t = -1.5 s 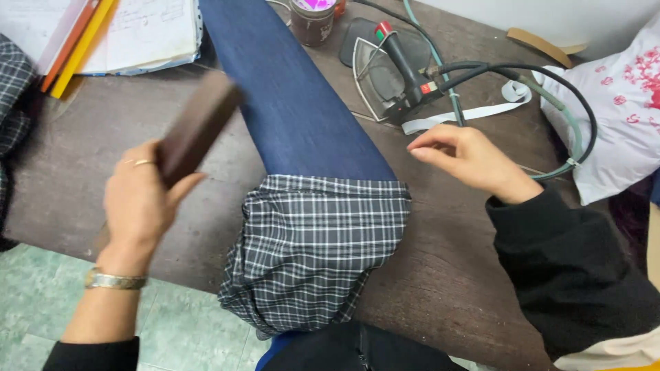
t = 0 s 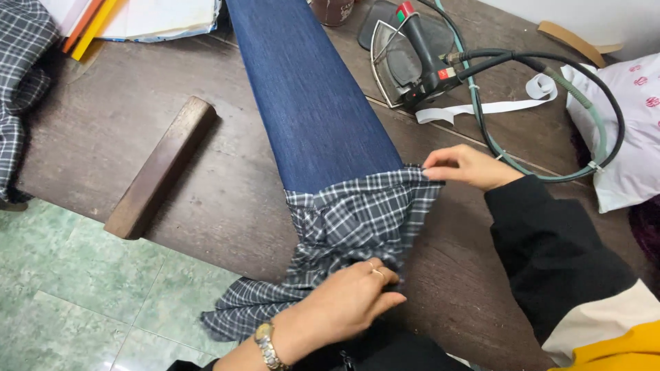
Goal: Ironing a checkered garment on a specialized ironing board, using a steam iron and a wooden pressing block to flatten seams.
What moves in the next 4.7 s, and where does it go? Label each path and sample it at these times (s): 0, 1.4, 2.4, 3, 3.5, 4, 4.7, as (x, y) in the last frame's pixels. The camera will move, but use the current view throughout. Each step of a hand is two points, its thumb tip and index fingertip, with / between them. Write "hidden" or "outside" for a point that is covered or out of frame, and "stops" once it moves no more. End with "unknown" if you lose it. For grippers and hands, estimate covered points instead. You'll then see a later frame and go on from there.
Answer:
wooden pressing block: (162, 168) (162, 168) (162, 168) (160, 168) (176, 160) (346, 186) (321, 161)
steam iron: (412, 60) (412, 60) (437, 76) (348, 173) (411, 173) (471, 115) (404, 50)
checkered garment: (340, 242) (328, 220) (313, 202) (301, 235) stops
left hand: (403, 299)/(397, 281) (288, 156)/(274, 168) (287, 156)/(269, 168) (194, 158)/(167, 139) (189, 181)/(161, 146) (345, 199)/(364, 154) (315, 183)/(320, 135)
right hand: (426, 175)/(422, 179) (423, 126)/(422, 124) (432, 34)/(447, 64) (328, 190)/(360, 174) (402, 166)/(454, 161) (460, 77)/(473, 91) (413, 35)/(424, 22)

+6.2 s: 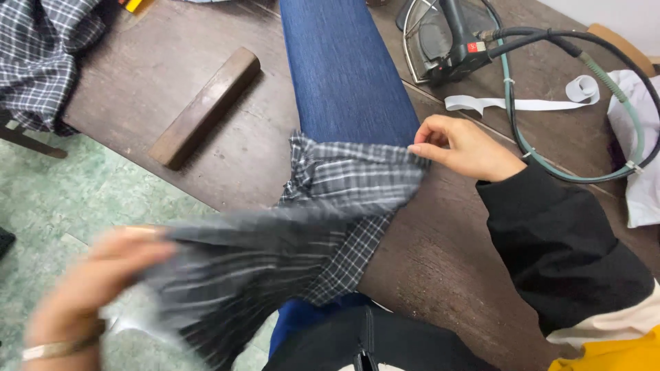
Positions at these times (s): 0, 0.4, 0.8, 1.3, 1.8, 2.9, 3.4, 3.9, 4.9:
checkered garment: (299, 237) (89, 239) (304, 131) (280, 115) (334, 161) (331, 140) (337, 175) (307, 252) (369, 224)
left hand: (156, 266)/(166, 251) outside (227, 73)/(247, 81) (263, 47)/(286, 72) (213, 176)/(201, 147) (265, 198)/(292, 186) (170, 298)/(179, 290) unknown
right hand: (413, 150)/(418, 150) (398, 190)/(376, 188) (383, 175)/(376, 181) (365, 160)/(370, 102) (471, 80)/(471, 88) (324, 220)/(317, 195) (347, 331)/(338, 345) (309, 356)/(279, 360) (474, 165)/(466, 170)

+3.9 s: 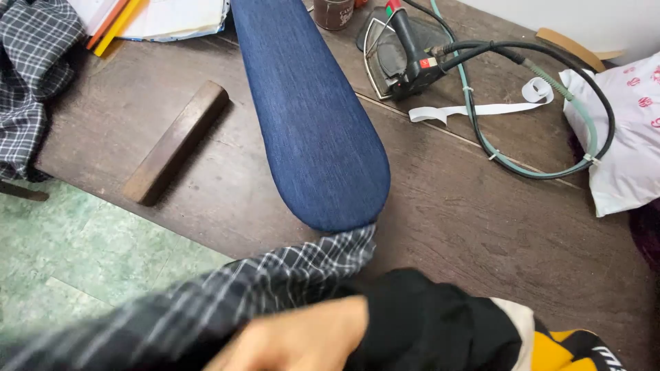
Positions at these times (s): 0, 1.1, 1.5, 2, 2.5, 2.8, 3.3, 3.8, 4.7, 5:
steam iron: (400, 52) (400, 52) (400, 52) (400, 52) (400, 52) (400, 52) (400, 52) (400, 52) (411, 80) (374, 149)
checkered garment: (217, 304) (336, 250) (343, 259) (347, 253) (328, 255) (327, 247) (317, 210) (315, 197) (315, 190) (309, 206)
right hand: outside (437, 175)/(431, 181) (413, 177)/(413, 185) (417, 174)/(423, 188) (410, 192)/(411, 199) (409, 166)/(414, 174) (392, 116)/(398, 126) (405, 41)/(419, 27) (422, 49)/(443, 74) (370, 138)/(388, 137)

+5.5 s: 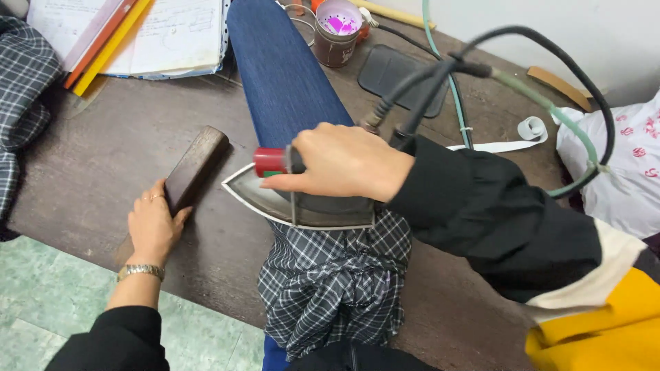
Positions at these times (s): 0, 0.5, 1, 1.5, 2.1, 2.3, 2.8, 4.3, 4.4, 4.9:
wooden pressing block: (168, 198) (172, 207) (329, 198) (161, 168) (138, 205) stops
steam iron: (307, 191) (377, 203) (446, 177) (401, 99) (397, 98) stops
checkered garment: (332, 273) (332, 273) (332, 273) (332, 273) (332, 273) (332, 269) (341, 306) (333, 263) (333, 262) (333, 255)
left hand: (193, 211)/(162, 182) (189, 220)/(161, 196) (322, 225)/(338, 172) (192, 193)/(168, 151) (257, 167)/(250, 149) (304, 190)/(299, 178) (349, 250)/(344, 249) (284, 185)/(266, 189) stops
right hand: (269, 183)/(315, 178) (368, 188)/(400, 194) (432, 137)/(462, 158) (391, 66)/(402, 82) (342, 160)/(332, 154) (338, 189)/(328, 175) (394, 265)/(388, 268) (420, 136)/(418, 122) (412, 104)/(419, 88) (390, 67)/(399, 85)

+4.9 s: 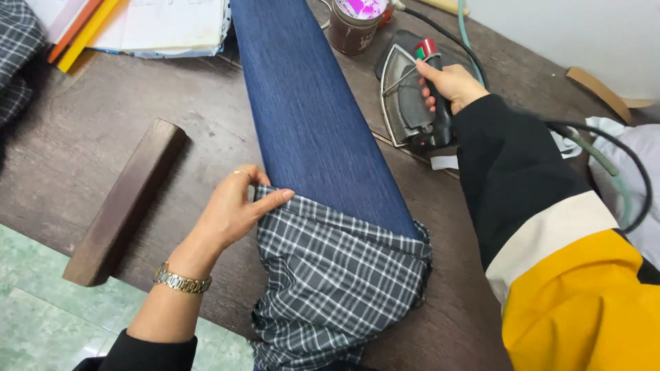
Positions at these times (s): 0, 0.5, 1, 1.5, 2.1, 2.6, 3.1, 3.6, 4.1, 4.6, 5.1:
wooden pressing block: (125, 202) (125, 202) (125, 202) (128, 210) (222, 187) (346, 247) (248, 202) (121, 224) stops
steam iron: (419, 98) (472, 246) (366, 253) (351, 235) (506, 281) (437, 98) (424, 93) stops
checkered garment: (335, 278) (332, 293) (337, 296) (337, 296) (337, 296) (337, 296) (337, 296) (337, 296) (328, 310) outside (327, 368)
left hand: (290, 196)/(266, 196) (276, 192)/(259, 206) (240, 167)/(232, 174) (154, 211)/(123, 180) (236, 214)/(235, 153) (346, 273)/(389, 229) (262, 227)/(262, 172) (164, 199)/(145, 177) (308, 223)/(301, 217) (350, 358)/(317, 343) (211, 314)/(184, 331)
right hand: (416, 66)/(424, 88) (492, 222)/(520, 258) (348, 248)/(397, 251) (315, 223)/(389, 222) (512, 243)/(555, 284) (431, 61)/(447, 83) (461, 82)/(462, 80) (384, 242)/(375, 231) (343, 239)/(336, 216) outside (444, 326)/(462, 335)

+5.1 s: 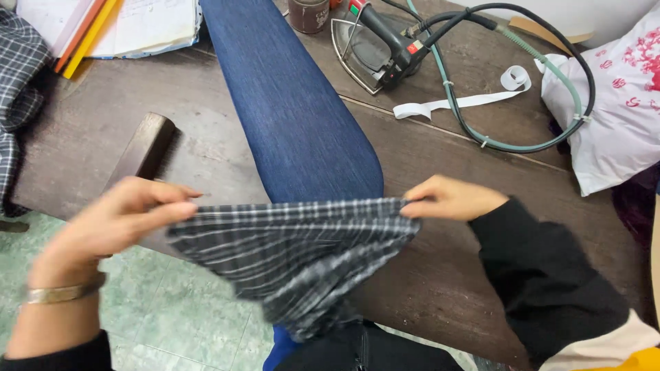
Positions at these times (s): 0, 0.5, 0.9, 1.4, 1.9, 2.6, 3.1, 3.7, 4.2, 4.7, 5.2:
wooden pressing block: (126, 180) (126, 180) (126, 180) (126, 180) (126, 180) (126, 180) (125, 186) (120, 181) (287, 114) (316, 137) (299, 120)
steam iron: (375, 47) (375, 47) (375, 47) (375, 47) (361, 37) (392, 167) (270, 118) (330, 139) (458, 171) (393, 52) (372, 44)
checkered garment: (304, 258) (310, 233) (300, 209) (299, 193) (293, 179) (282, 197) (292, 206) stops
left hand: (198, 210)/(178, 226) (229, 139)/(210, 161) (240, 102)/(227, 121) (254, 107)/(235, 122) (257, 106)/(231, 118) (257, 104)/(229, 120) (163, 158)/(131, 141) (147, 181)/(115, 156) (305, 155)/(329, 106) (326, 168)/(354, 124) (309, 152)/(317, 110)
right hand: (401, 212)/(419, 221) (409, 184)/(407, 203) (400, 189)/(404, 203) (394, 56)/(399, 42) (347, 13)/(366, 28) (392, 159)/(402, 158) (234, 102)/(286, 92) (318, 128)/(361, 125) (449, 139)/(483, 164) (386, 28)/(398, 41) (388, 31)/(398, 24)

